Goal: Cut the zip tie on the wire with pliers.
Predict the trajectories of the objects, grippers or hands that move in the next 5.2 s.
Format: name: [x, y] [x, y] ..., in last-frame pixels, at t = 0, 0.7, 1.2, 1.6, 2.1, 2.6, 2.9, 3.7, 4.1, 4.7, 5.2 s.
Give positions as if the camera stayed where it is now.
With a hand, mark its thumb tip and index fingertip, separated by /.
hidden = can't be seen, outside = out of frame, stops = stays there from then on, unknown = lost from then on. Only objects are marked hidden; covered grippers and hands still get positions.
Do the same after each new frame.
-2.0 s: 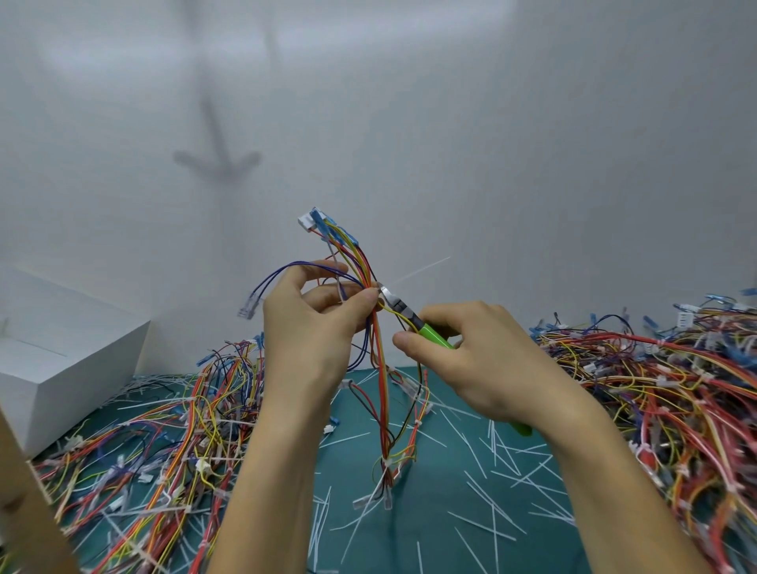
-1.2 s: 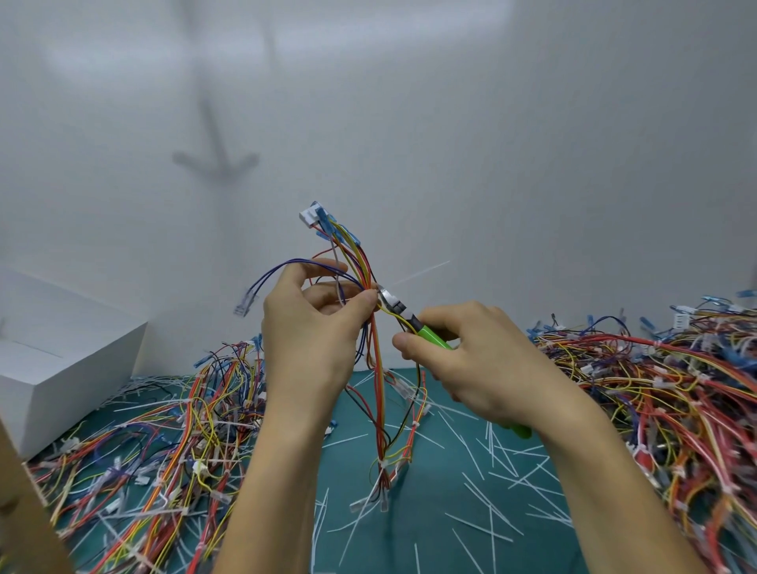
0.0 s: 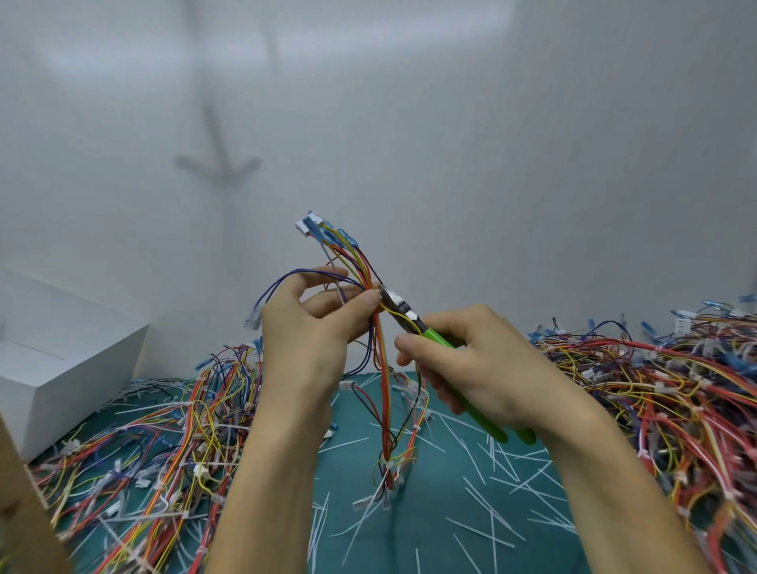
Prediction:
green-handled cutting pliers: [435, 340] [436, 316] [477, 292] [452, 305] [481, 294] [468, 332] [452, 334] [427, 351] [429, 350] stops
multicolored wire harness with zip ties: [378, 331] [388, 339] [429, 328] [395, 340] [358, 351] [341, 355] [342, 358] [347, 350] stops
left hand: [377, 294]/[352, 275] [347, 306]/[360, 284] [411, 300]/[409, 321] [423, 339]/[430, 327] [361, 323]/[371, 321] [325, 310]/[336, 303] [326, 312]/[338, 305] [341, 297]/[343, 284] stops
right hand: [394, 333]/[409, 364] [387, 320]/[410, 329] [423, 305]/[446, 300] [411, 306]/[418, 313] [442, 280]/[442, 298] [433, 325]/[458, 345] [406, 331]/[435, 346] [393, 334]/[431, 360] [397, 332]/[427, 351] [402, 333]/[429, 350] [404, 337]/[439, 358]

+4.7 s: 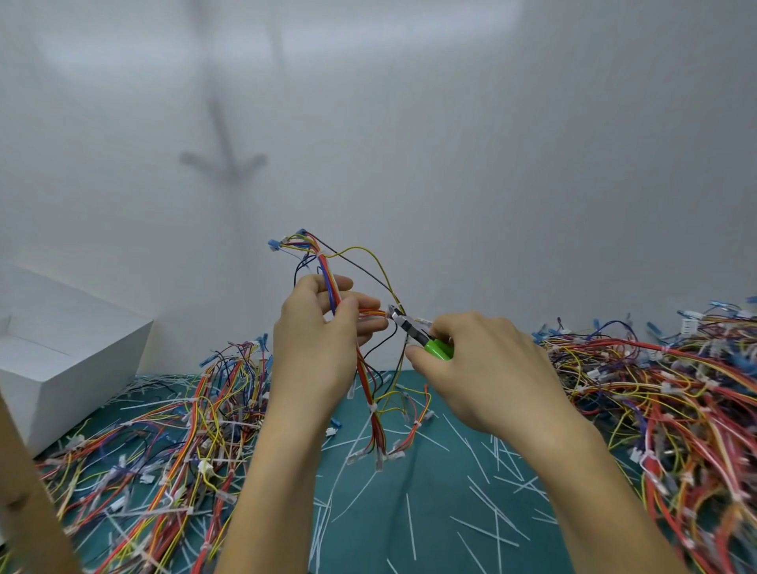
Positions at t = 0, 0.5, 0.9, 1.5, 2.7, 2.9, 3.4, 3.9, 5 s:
green-handled cutting pliers: [439, 349] [440, 350] [440, 350] [440, 350] [433, 347] [453, 332] [448, 322] [476, 298] [422, 337]
multicolored wire harness with zip ties: [356, 348] [357, 348] [358, 350] [358, 350] [355, 342] [355, 341] [362, 341] [379, 346] [356, 346]
left hand: [345, 295]/[354, 282] [346, 296]/[354, 282] [345, 296]/[356, 280] [346, 297]/[356, 283] [346, 289]/[351, 278] [335, 282]/[340, 270] [347, 283]/[350, 275] [404, 303]/[381, 279] [366, 273]/[343, 266]
right hand: [408, 331]/[435, 349] [410, 335]/[445, 356] [410, 334]/[441, 354] [409, 336]/[438, 356] [402, 343]/[426, 369] [416, 323]/[422, 344] [401, 322]/[422, 331] [421, 291]/[450, 301] [379, 317]/[401, 344]

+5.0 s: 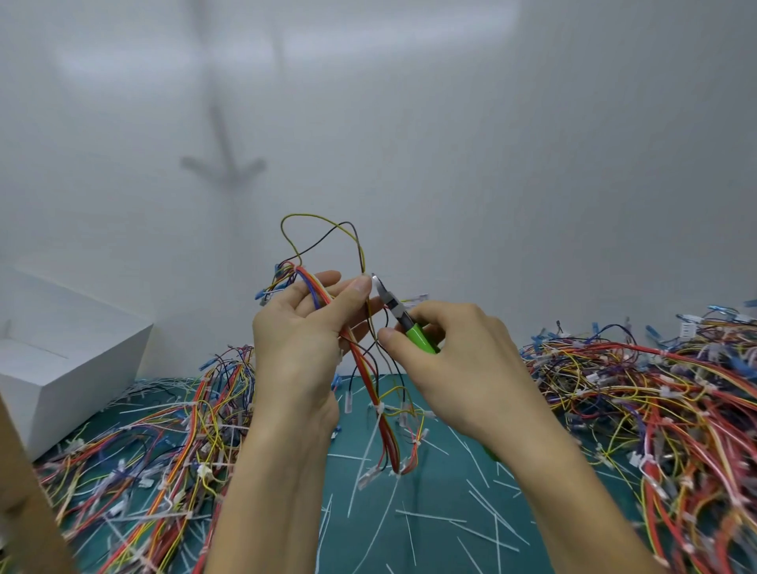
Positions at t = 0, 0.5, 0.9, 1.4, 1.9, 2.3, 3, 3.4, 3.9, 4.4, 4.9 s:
green-handled cutting pliers: [421, 341] [425, 335] [425, 336] [429, 336] [435, 338] [437, 341] [430, 338] [432, 329] [442, 327] [448, 319] [476, 302]
multicolored wire harness with zip ties: [356, 350] [361, 346] [361, 347] [359, 346] [360, 344] [357, 344] [355, 345] [359, 343] [382, 346] [406, 342] [430, 340]
left hand: [366, 278]/[343, 271] [377, 280]/[353, 270] [380, 283]/[353, 267] [382, 281]/[350, 267] [385, 283]/[354, 268] [389, 289]/[354, 270] [378, 287]/[352, 268] [374, 277]/[347, 264] [354, 284]/[381, 281] [386, 285]/[402, 276] [465, 354]/[420, 351]
right hand: [379, 321]/[401, 348] [387, 315]/[404, 347] [386, 318]/[409, 354] [388, 322]/[410, 354] [393, 325]/[409, 357] [397, 330]/[413, 355] [382, 335]/[393, 365] [378, 320]/[386, 352] [393, 333]/[395, 347] [395, 314]/[403, 332] [426, 295]/[431, 304]

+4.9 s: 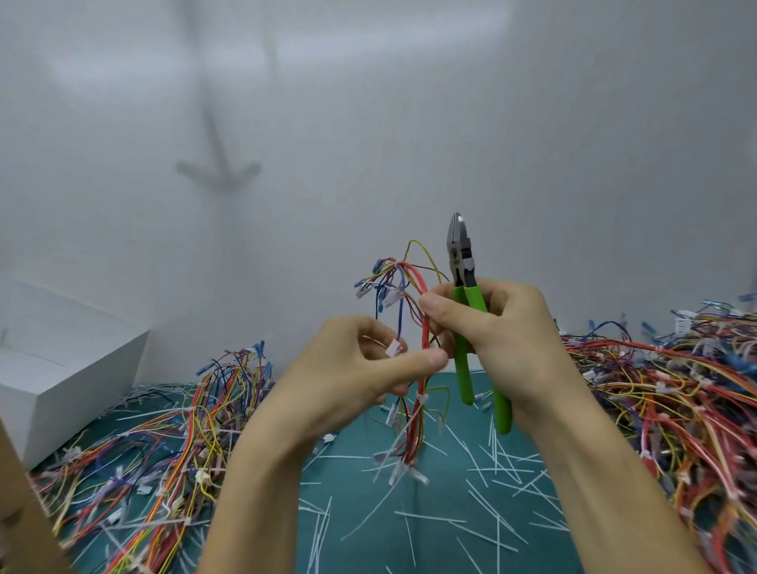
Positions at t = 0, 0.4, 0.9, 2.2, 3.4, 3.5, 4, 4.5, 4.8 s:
green-handled cutting pliers: [470, 302] [463, 304] [488, 295] [463, 304] [500, 312] [495, 315] [474, 311] [435, 342] [434, 344]
multicolored wire harness with zip ties: [425, 341] [399, 349] [373, 355] [373, 355] [353, 363] [364, 353] [366, 354] [370, 358] [378, 358]
left hand: [459, 355]/[415, 352] [413, 351]/[427, 341] [374, 342]/[382, 330] [388, 327]/[386, 298] [350, 300]/[358, 296] [356, 311]/[368, 291] [348, 309]/[348, 285] [356, 321]/[361, 285] [366, 318]/[367, 293]
right hand: [420, 296]/[425, 305] [421, 299]/[409, 304] [452, 274]/[439, 297] [395, 311]/[429, 313] [454, 322]/[463, 324] [451, 324]/[461, 328] [425, 294]/[427, 320] [389, 324]/[434, 364] [382, 333]/[438, 360]

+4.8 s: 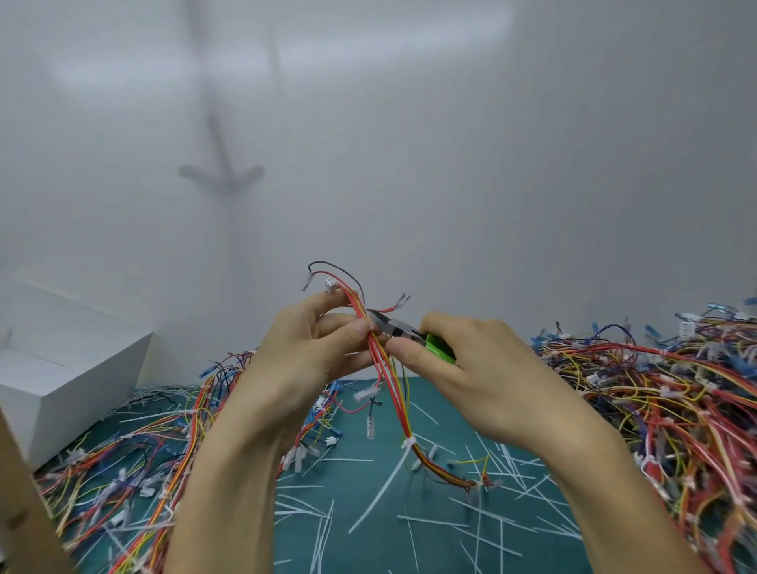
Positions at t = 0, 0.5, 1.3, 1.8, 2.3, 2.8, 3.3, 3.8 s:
green-handled cutting pliers: [438, 348] [438, 347] [436, 349] [439, 349] [442, 348] [439, 347] [474, 308] [481, 305]
multicolored wire harness with zip ties: [381, 361] [379, 356] [381, 351] [383, 353] [382, 352] [387, 347] [427, 335] [427, 351]
left hand: [369, 322]/[370, 296] [364, 311]/[359, 287] [366, 305]/[352, 271] [367, 307]/[353, 269] [366, 306]/[356, 266] [370, 305]/[362, 272] [394, 309]/[417, 344] [422, 363]/[433, 352]
right hand: [386, 336]/[441, 364] [386, 335]/[444, 363] [384, 329]/[433, 372] [389, 331]/[431, 383] [392, 319]/[420, 389] [381, 357]/[398, 373] [422, 301]/[426, 322] [440, 290]/[433, 309]

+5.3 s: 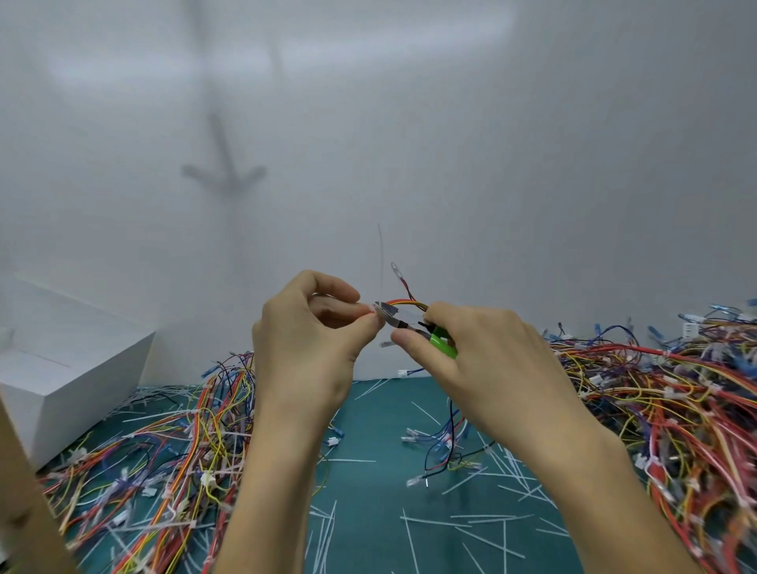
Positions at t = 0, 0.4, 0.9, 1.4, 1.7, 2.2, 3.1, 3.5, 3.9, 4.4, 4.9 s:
green-handled cutting pliers: [441, 343] [444, 343] [446, 343] [447, 344] [446, 344] [449, 346] [447, 368] [422, 361] [480, 309] [486, 308] [467, 340]
multicolored wire harness with zip ties: [400, 304] [401, 304] [402, 306] [403, 308] [403, 311] [405, 313] [377, 308] [373, 358] [425, 330] [424, 332] [380, 310]
left hand: [385, 310]/[355, 298] [385, 311]/[359, 299] [387, 315]/[360, 302] [387, 316]/[361, 305] [388, 319]/[361, 308] [391, 321]/[364, 308] [382, 315]/[353, 298] [376, 309]/[356, 301] [387, 301]/[414, 329] [423, 343]/[427, 323] [385, 309]/[352, 290]
right hand: [389, 326]/[430, 344] [390, 328]/[441, 352] [391, 331]/[447, 350] [393, 337]/[452, 356] [394, 338]/[450, 358] [394, 334]/[448, 357] [412, 300]/[414, 372] [366, 376]/[384, 386] [431, 298]/[440, 322] [446, 289]/[446, 311] [416, 326]/[458, 363]

